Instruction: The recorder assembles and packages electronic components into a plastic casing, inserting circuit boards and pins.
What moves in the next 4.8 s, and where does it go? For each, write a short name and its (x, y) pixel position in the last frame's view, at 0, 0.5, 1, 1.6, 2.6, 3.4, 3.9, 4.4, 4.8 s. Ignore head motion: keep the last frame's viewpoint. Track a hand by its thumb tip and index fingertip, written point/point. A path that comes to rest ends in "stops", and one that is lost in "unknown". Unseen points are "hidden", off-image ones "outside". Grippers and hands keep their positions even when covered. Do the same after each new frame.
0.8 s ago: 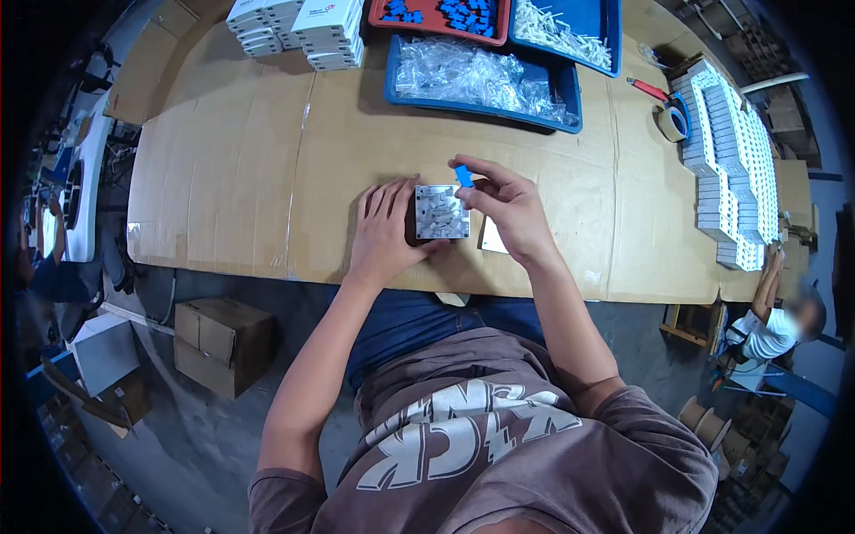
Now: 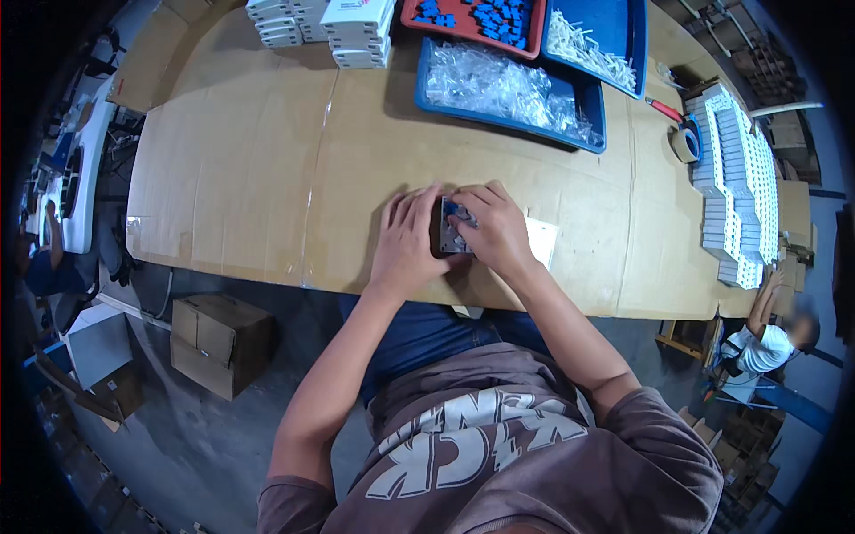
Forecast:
small blue connector: (452, 208) (452, 204) (444, 204) (471, 210) (500, 244) (516, 268) (517, 268) (520, 275) (523, 278)
white plastic casing base with parts: (457, 226) (457, 226) (460, 223) (441, 226) (458, 237) (478, 245) (479, 240) (486, 239) (490, 243)
white square casing lid: (536, 244) (536, 244) (529, 245) (561, 245) (594, 250) (615, 254) (619, 251) (611, 259) (640, 281)
left hand: (458, 254)/(437, 183) (458, 256)/(440, 188) (460, 252)/(437, 193) (399, 211)/(451, 189) (408, 216)/(477, 196) (434, 220)/(494, 195) (440, 217)/(503, 194) (449, 210)/(521, 205) (459, 213)/(527, 210)
right hand: (458, 221)/(454, 201) (460, 232)/(459, 210) (533, 251)/(550, 220) (567, 233)/(583, 213) (583, 227)/(566, 211) (639, 226)/(600, 181) (646, 226)/(608, 183) (627, 252)/(610, 183) (638, 290)/(638, 187)

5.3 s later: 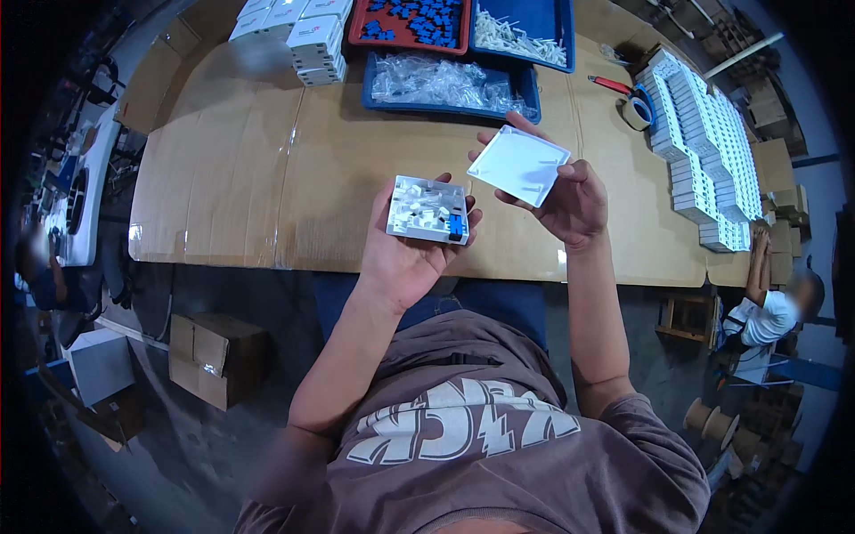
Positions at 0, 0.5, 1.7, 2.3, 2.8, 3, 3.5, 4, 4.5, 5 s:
white plastic casing base with parts: (429, 210) (431, 215) (430, 214) (428, 221) (432, 231) (430, 233) (419, 234) (435, 196) (453, 207) (461, 235)
white square casing lid: (518, 166) (467, 174) (425, 187) (420, 201) (426, 216) (423, 216) (425, 228) (443, 203) (453, 220) (462, 249)
left hand: (394, 182)/(450, 179) (393, 187)/(449, 186) (395, 195)/(436, 187) (401, 196)/(435, 186) (413, 205)/(443, 198) (406, 205)/(439, 196) (388, 204)/(429, 193) (426, 213)/(429, 186) (433, 223)/(415, 185) (447, 266)/(438, 212)
right hand: (564, 162)/(511, 115) (467, 163)/(440, 134) (424, 189)/(406, 179) (420, 202)/(404, 197) (426, 221)/(413, 213) (433, 227)/(412, 206) (435, 256)/(409, 205) (470, 220)/(459, 197) (467, 231)/(487, 172) (478, 265)/(482, 213)

